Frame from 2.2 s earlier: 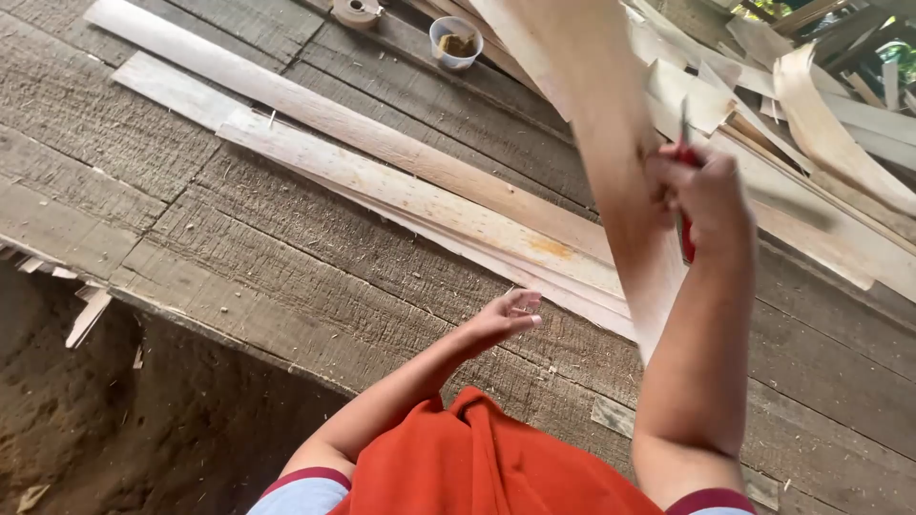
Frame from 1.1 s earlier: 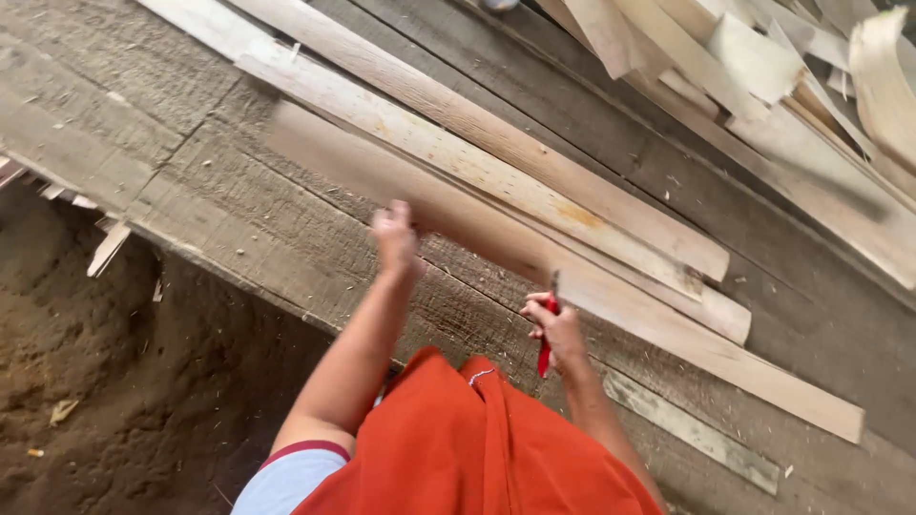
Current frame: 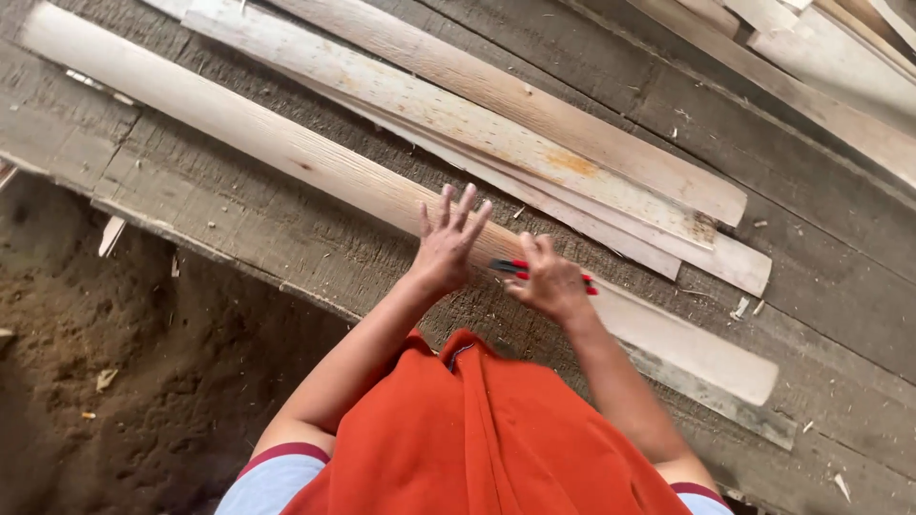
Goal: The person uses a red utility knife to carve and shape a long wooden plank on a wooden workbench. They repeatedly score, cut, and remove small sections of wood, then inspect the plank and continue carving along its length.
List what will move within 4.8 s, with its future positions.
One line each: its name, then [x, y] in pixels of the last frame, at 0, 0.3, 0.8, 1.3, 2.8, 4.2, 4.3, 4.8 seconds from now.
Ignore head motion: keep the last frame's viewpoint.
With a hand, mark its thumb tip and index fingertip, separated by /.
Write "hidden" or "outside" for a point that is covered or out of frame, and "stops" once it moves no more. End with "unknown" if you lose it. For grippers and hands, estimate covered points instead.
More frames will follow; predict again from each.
red utility knife: [541, 275] [503, 283] [470, 314] [416, 295] [373, 268] [499, 309] [531, 330] [542, 353]
long cracked wood veneer strip: [394, 200] [303, 205] [254, 197] [205, 206] [126, 171] [111, 180] [108, 178] [143, 190]
left hand: [450, 262]/[492, 206] [399, 255]/[416, 215] [378, 255]/[369, 233] [316, 250]/[308, 232] [290, 237]/[268, 217] [348, 264]/[354, 251] [384, 286]/[390, 282] [422, 302]/[427, 292]
right hand: [508, 285]/[523, 236] [478, 293]/[485, 250] [442, 330]/[453, 278] [404, 297]/[409, 286] [361, 282]/[368, 267] [484, 327]/[492, 305] [518, 342]/[522, 326] [521, 372]/[532, 349]

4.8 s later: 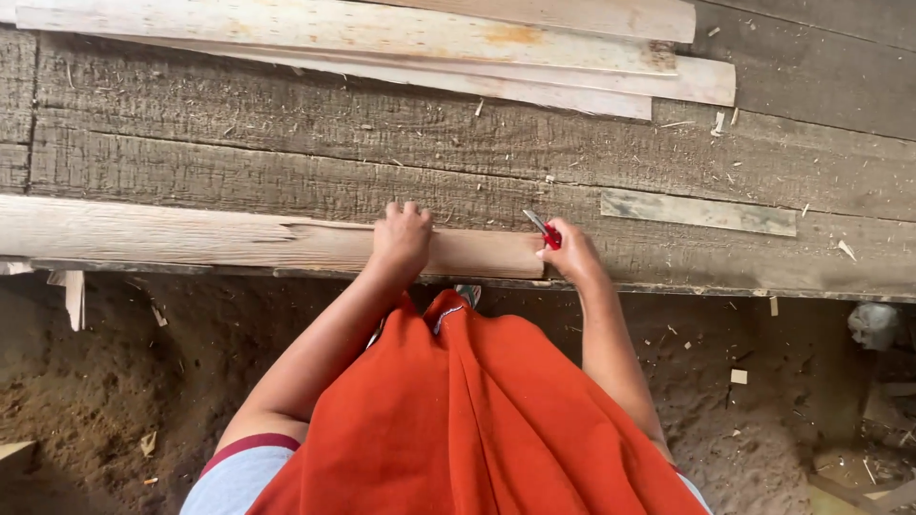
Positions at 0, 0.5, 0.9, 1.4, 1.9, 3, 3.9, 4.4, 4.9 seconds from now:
red utility knife: [552, 239] [572, 228] [630, 205] [534, 83] [523, 0] [630, 167] [672, 147] [638, 163] [619, 171]
long cracked wood veneer strip: [86, 230] [87, 229] [106, 234] [156, 237] stops
long smooth wood veneer strip: [458, 4] [458, 4] [458, 4] [458, 4] outside [682, 154] [835, 134] [905, 198] [902, 221]
short grey weathered wood slat: [698, 212] [698, 212] [702, 216] [592, 195] stops
left hand: [421, 235]/[421, 225] [417, 231]/[405, 219] [456, 211]/[449, 204] [466, 149]/[460, 113] [480, 123]/[468, 92] [578, 160]/[572, 167] [539, 165]/[542, 164] [543, 198]/[538, 203] [543, 201]/[542, 206]
right hand: [539, 264]/[541, 239] [568, 240]/[566, 222] [633, 225]/[628, 199] [525, 96]/[524, 67] [514, 29]/outside [626, 188]/[615, 138] [664, 169]/[657, 156] [628, 181]/[627, 170] [619, 190]/[611, 172]

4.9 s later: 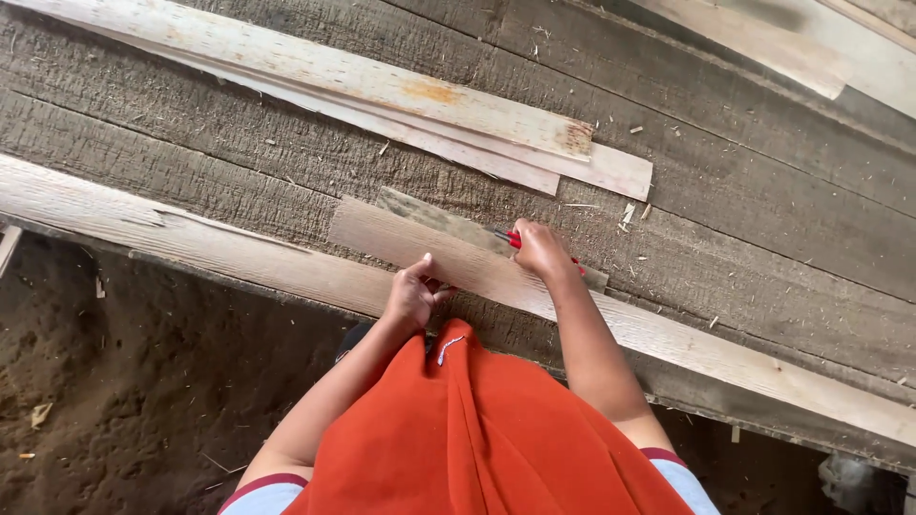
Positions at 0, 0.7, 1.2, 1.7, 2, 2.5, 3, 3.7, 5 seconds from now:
red utility knife: [524, 243] [521, 242] [541, 228] [564, 281] [577, 299] [568, 317] [556, 324] [559, 323] [599, 349]
long smooth wood veneer strip: [651, 333] [655, 335] [686, 343] [707, 350] [729, 373] [717, 390] [692, 388] [691, 388] [702, 388]
short grey weathered wood slat: [487, 236] [491, 240] [523, 187] stops
left hand: [431, 254]/[435, 260] [422, 255]/[430, 259] [468, 274]/[464, 290] [481, 269]/[476, 257] [512, 290]/[523, 297] [495, 321]/[501, 307] [406, 292]/[406, 278] [404, 293]/[403, 286] [537, 324]/[540, 322]
right hand: [520, 262]/[517, 243] [521, 263]/[515, 242] [534, 247]/[532, 232] [555, 290]/[556, 280] [570, 308]/[571, 303] [563, 331]/[562, 325] [548, 334]/[551, 323] [552, 336]/[555, 325] [580, 352]/[591, 339]

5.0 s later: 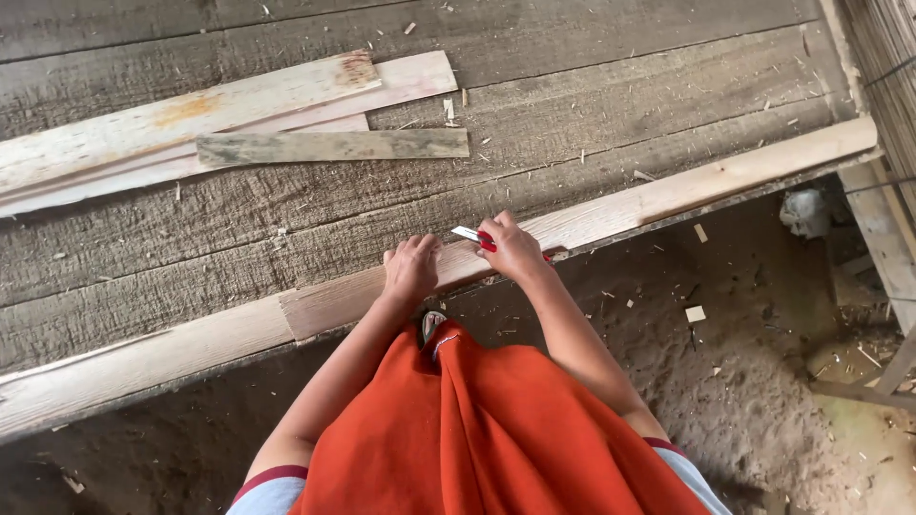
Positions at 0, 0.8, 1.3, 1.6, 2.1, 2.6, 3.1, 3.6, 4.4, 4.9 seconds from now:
red utility knife: [494, 243] [498, 242] [496, 245] [500, 240] [501, 240] [500, 238] [517, 220] [494, 223] [486, 195] [492, 176]
long smooth wood veneer strip: [601, 219] [602, 217] [603, 217] [601, 216] [605, 213] [606, 215] [608, 193] [489, 84] [352, 191] [417, 171]
left hand: [434, 256]/[436, 252] [433, 259]/[436, 257] [435, 262]/[435, 259] [435, 262]/[436, 258] [437, 263]/[436, 254] [445, 272]/[440, 250] [452, 250]/[451, 240] [442, 197]/[433, 189] [405, 205]/[391, 196] [395, 226]/[398, 218]
right hand: [479, 256]/[482, 239] [484, 254]/[485, 240] [484, 258]/[482, 240] [492, 251]/[487, 239] [490, 253]/[487, 238] [492, 244]/[490, 237] [516, 214]/[514, 207] [469, 210]/[479, 187] [474, 216]/[458, 146] [483, 179]/[475, 159]

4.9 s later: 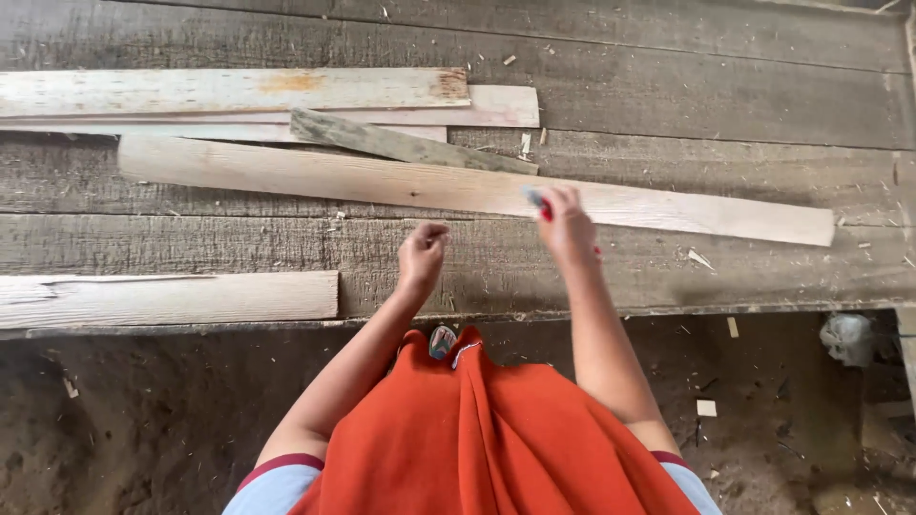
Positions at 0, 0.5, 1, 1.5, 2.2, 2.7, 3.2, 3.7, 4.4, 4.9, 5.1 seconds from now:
red utility knife: [550, 215] [469, 198] [549, 236] [526, 228] [531, 266] [526, 275] [534, 287] [537, 288] [541, 282] [473, 262] [422, 274]
long smooth wood veneer strip: [479, 190] [499, 194] [548, 226] [646, 274] [651, 281] [642, 282] [646, 286] [643, 287] [648, 287] [628, 291] [617, 291]
left hand: [444, 237]/[449, 230] [386, 235]/[391, 227] [369, 244]/[383, 188] [455, 297]/[459, 265] [455, 268]/[469, 265] [452, 272]/[467, 270] [467, 289]/[475, 271] [460, 295]/[472, 276] [439, 291]/[451, 275] [321, 284]/[321, 278] [321, 294]/[319, 281]
right hand: [540, 215]/[538, 195] [451, 219]/[440, 169] [533, 246]/[519, 210] [520, 242]/[516, 218] [526, 276]/[524, 264] [523, 287]/[521, 272] [522, 291]/[524, 278] [522, 293]/[527, 277] [531, 293]/[531, 277] [457, 273]/[462, 255] [415, 283]/[416, 272]

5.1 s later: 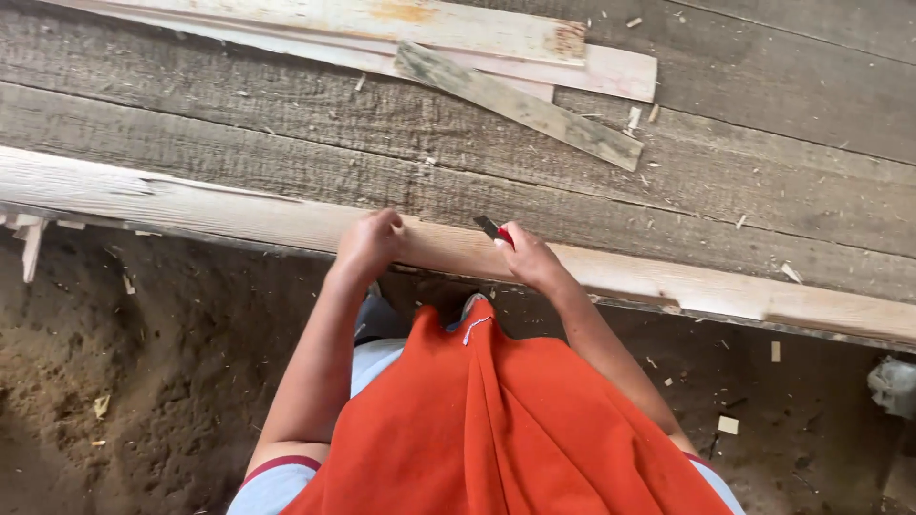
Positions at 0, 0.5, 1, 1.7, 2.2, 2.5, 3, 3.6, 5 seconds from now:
red utility knife: [505, 237] [442, 257] [447, 234] [423, 244] [419, 254] [411, 255] [406, 275] [414, 239] [405, 270]
long smooth wood veneer strip: [716, 290] [592, 262] [603, 251] [598, 244] [595, 249] [597, 252] [598, 250] [605, 258] [591, 247]
left hand: [400, 239]/[398, 226] [402, 250]/[403, 235] [393, 249]/[399, 235] [387, 249]/[408, 223] [397, 249]/[406, 231] [407, 256]/[406, 231] [384, 247]/[402, 232] [401, 262]/[408, 238] [399, 239]/[399, 240]
right hand: [499, 245]/[498, 234] [431, 235]/[443, 232] [430, 205]/[444, 212] [413, 244]/[430, 250] [409, 239]/[423, 245] [404, 248]/[422, 254] [410, 285]/[415, 286] [408, 241]/[421, 247] [397, 274]/[411, 283]

